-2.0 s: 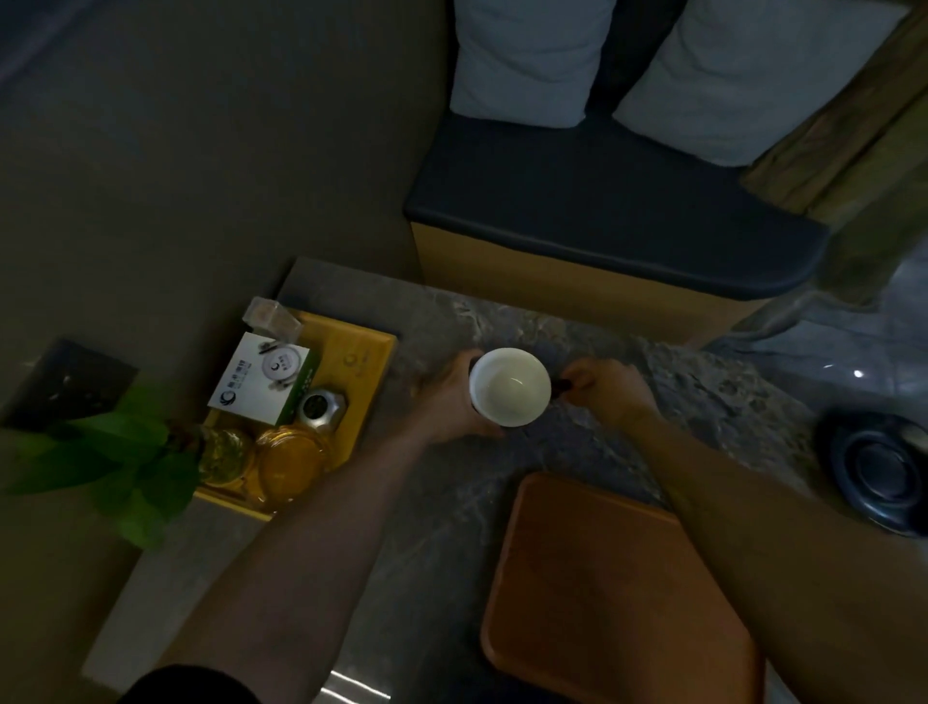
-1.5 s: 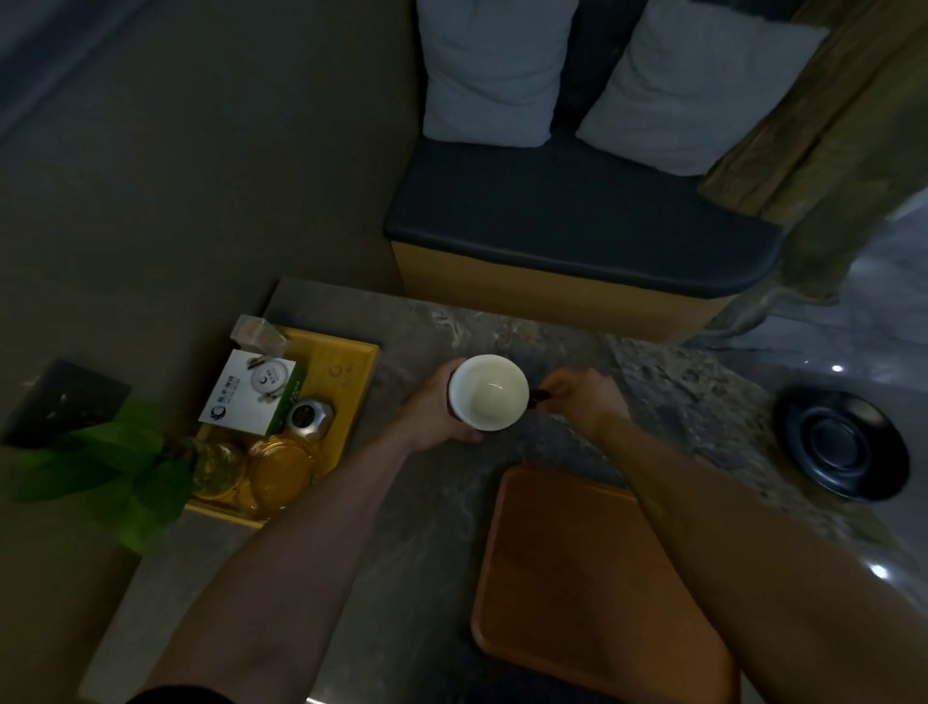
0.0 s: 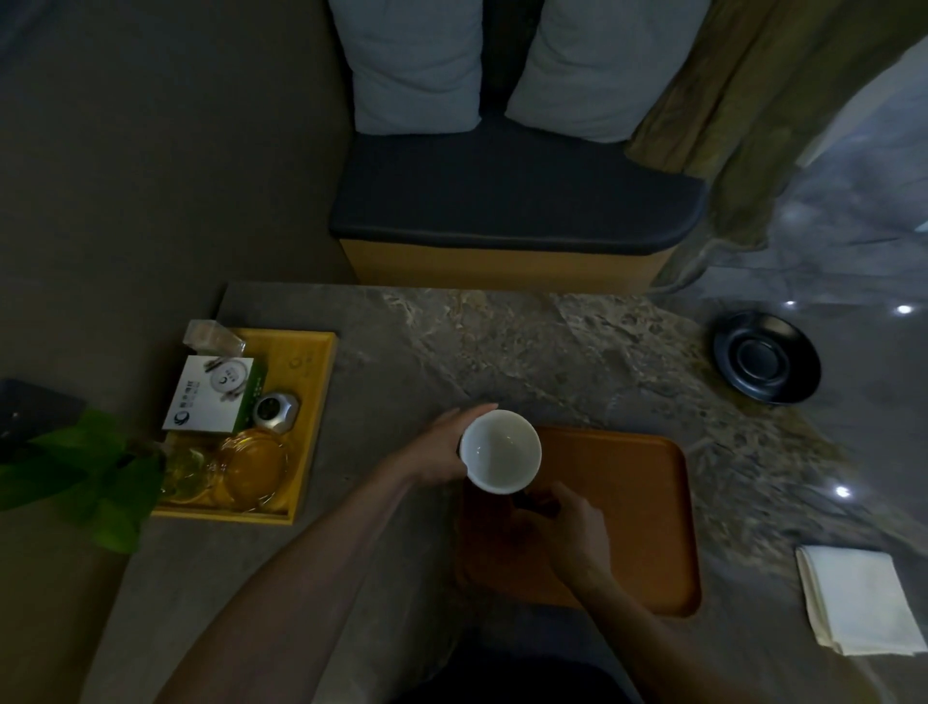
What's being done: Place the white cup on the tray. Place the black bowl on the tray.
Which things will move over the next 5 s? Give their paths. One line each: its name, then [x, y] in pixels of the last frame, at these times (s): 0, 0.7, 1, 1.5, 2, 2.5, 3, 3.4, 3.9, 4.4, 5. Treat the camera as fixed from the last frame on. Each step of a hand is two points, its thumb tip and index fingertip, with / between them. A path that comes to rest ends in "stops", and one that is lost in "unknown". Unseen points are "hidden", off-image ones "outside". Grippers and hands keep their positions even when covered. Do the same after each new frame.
shallow black bowl: [764, 357] [764, 357] [764, 357] [764, 357] [764, 357] [764, 357] [764, 357] [764, 357] [762, 359] [776, 381] [789, 448]
left hand: [481, 474]/[488, 404] [459, 487]/[446, 456] [489, 553]/[479, 520] [673, 625]/[645, 568] [817, 590]/[779, 563] [755, 469]/[726, 438] [702, 388]/[677, 349] [718, 383]/[691, 322] [746, 403]/[708, 320] [768, 428]/[717, 342] [791, 513]/[717, 403]
right hand: [516, 514]/[524, 501] [513, 524]/[517, 503] [609, 559]/[613, 549] [842, 628]/[821, 589] outside outside [866, 428]/[875, 373] [806, 402]/[829, 328] [788, 412]/[808, 330] [812, 437]/[818, 348] [848, 517]/[824, 391]

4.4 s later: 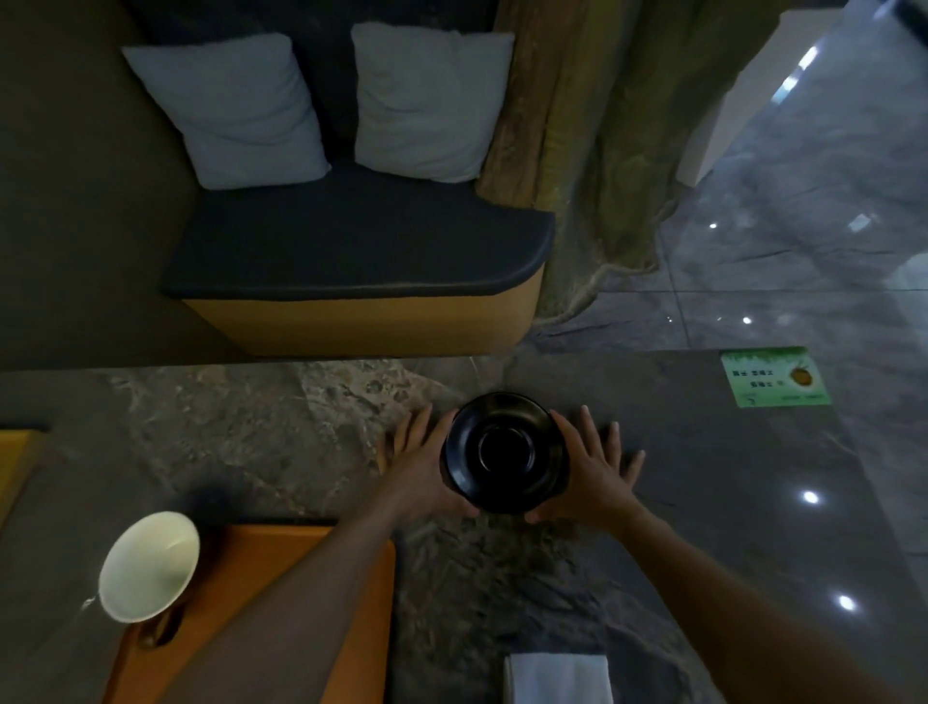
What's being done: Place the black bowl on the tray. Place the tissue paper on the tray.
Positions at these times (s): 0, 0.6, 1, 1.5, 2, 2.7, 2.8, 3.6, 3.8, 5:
shallow black bowl: [505, 451] [452, 552] [378, 597] [306, 645] [317, 624] [322, 609] stops
left hand: [483, 511]/[455, 408] [440, 635]/[382, 499] [360, 699]/[309, 544] outside/[259, 591] outside/[263, 571] [301, 685]/[256, 566] [300, 690]/[256, 569] [295, 675]/[255, 575] [302, 696]/[262, 617] outside/[512, 660]
right hand: [523, 520]/[552, 410] [486, 642]/[503, 475] [412, 693]/[437, 510] outside/[384, 554] outside/[378, 557] [332, 691]/[384, 551] [323, 697]/[385, 560] [336, 679]/[397, 581] [375, 700]/[403, 622] outside/[591, 636]

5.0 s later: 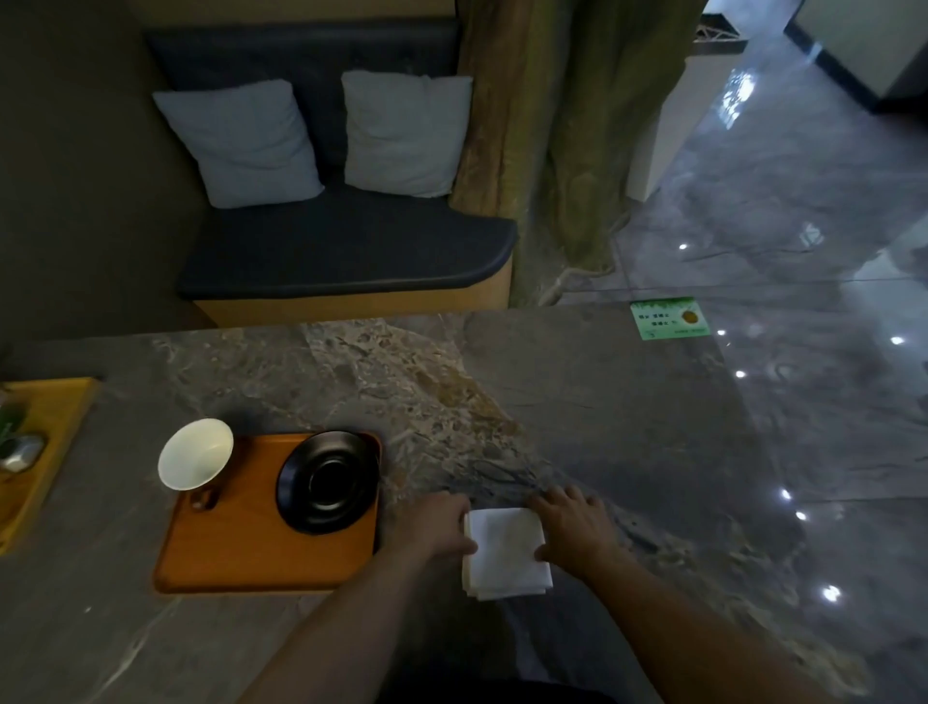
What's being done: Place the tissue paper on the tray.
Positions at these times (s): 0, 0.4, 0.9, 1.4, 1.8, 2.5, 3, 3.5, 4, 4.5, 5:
folded white tissue paper: [506, 552] [507, 554] [501, 566] [432, 600] [325, 625] [183, 614] [188, 569] [214, 542] [208, 543] stops
left hand: [477, 544]/[470, 515] [476, 535]/[473, 514] [461, 558]/[455, 535] [378, 595]/[372, 562] [263, 620]/[259, 586] [138, 589]/[139, 565] [154, 567]/[153, 529] [183, 558]/[186, 504] [170, 585]/[196, 526] [171, 589]/[197, 528] [145, 499]/[165, 443]
right hand: [538, 549]/[528, 494] [533, 553]/[530, 506] [529, 554]/[536, 529] [468, 571]/[477, 543] [371, 589]/[380, 557] [221, 591]/[229, 566] [212, 573]/[233, 529] [225, 564]/[259, 504] [210, 580]/[225, 508] [204, 585]/[221, 512] [186, 495]/[218, 429]

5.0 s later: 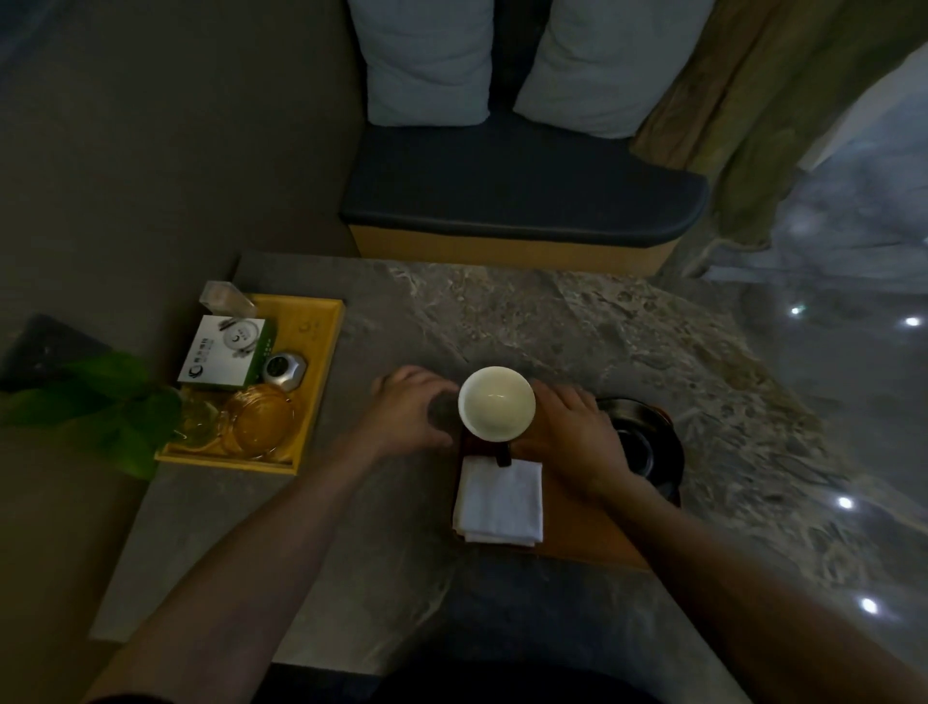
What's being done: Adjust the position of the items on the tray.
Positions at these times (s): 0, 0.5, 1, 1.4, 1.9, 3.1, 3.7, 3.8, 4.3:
white cup with dark handle: [496, 405] [498, 405] [496, 406] [497, 406] [504, 414] stops
left hand: [450, 443]/[457, 387] [478, 441]/[487, 360] [504, 450]/[470, 374] [472, 438]/[492, 358] [498, 457]/[485, 378] stops
right hand: [509, 449]/[529, 381] [508, 443]/[520, 366] [513, 421]/[518, 361] [522, 452]/[523, 434] [549, 428]/[542, 415] [568, 416]/[561, 406] [565, 421]/[563, 414] stops

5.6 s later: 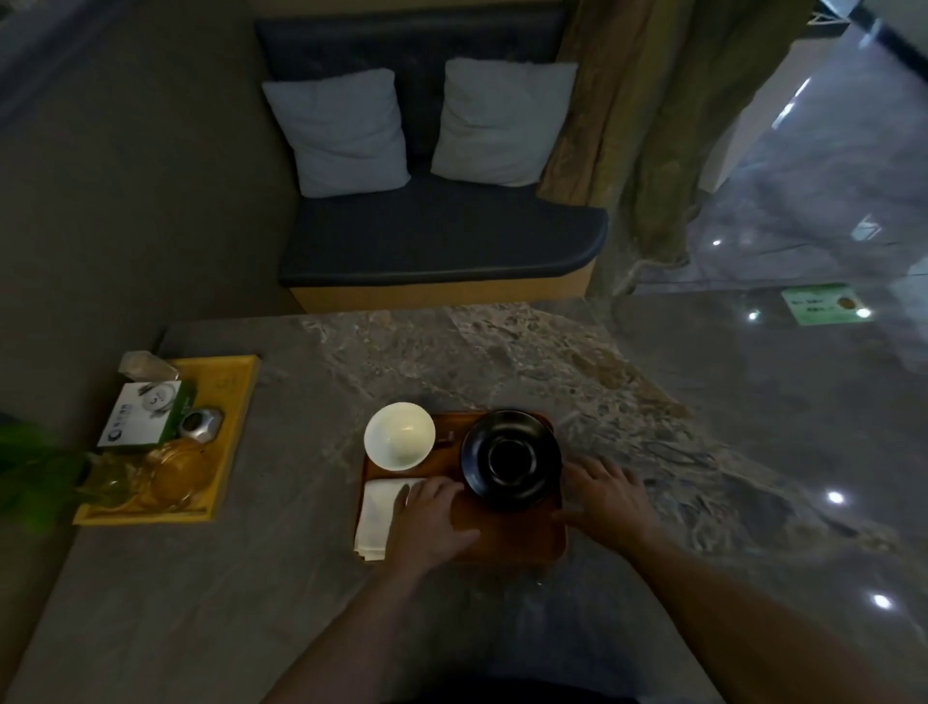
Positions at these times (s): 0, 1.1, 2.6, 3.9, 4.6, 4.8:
shallow black bowl: [510, 459] [511, 467] [498, 483] stops
left hand: [480, 525]/[464, 478] [493, 512]/[465, 452] [485, 535]/[449, 467] [469, 526]/[436, 461] [463, 522]/[436, 459] [461, 523]/[436, 462]
right hand: [548, 509]/[562, 455] [536, 513]/[545, 437] [524, 530]/[537, 449] [520, 525]/[543, 459] stops

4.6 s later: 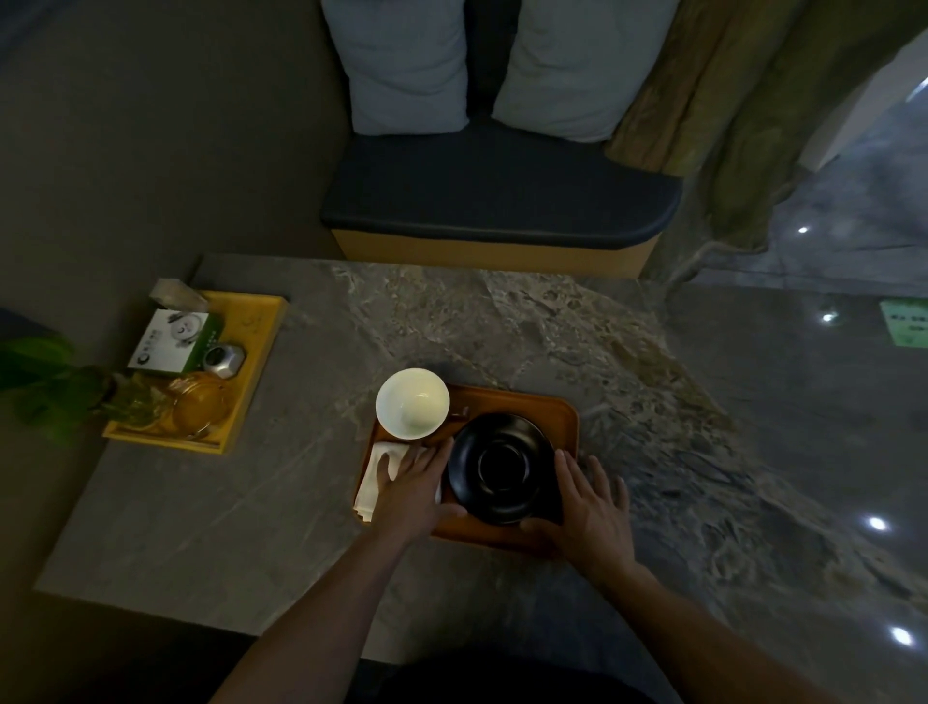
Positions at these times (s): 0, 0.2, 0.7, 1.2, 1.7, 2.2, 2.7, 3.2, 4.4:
left hand: [466, 501]/[447, 432] [463, 502]/[447, 435] [383, 523]/[389, 479] [353, 511]/[378, 454] [378, 515]/[398, 460] [375, 512]/[397, 461] [368, 517]/[393, 465] [368, 518]/[392, 470] [369, 517]/[390, 463]
right hand: [522, 514]/[562, 449] [522, 513]/[563, 450] [487, 545]/[508, 498] [411, 520]/[419, 455] [416, 517]/[422, 447] [414, 519]/[420, 451] stops

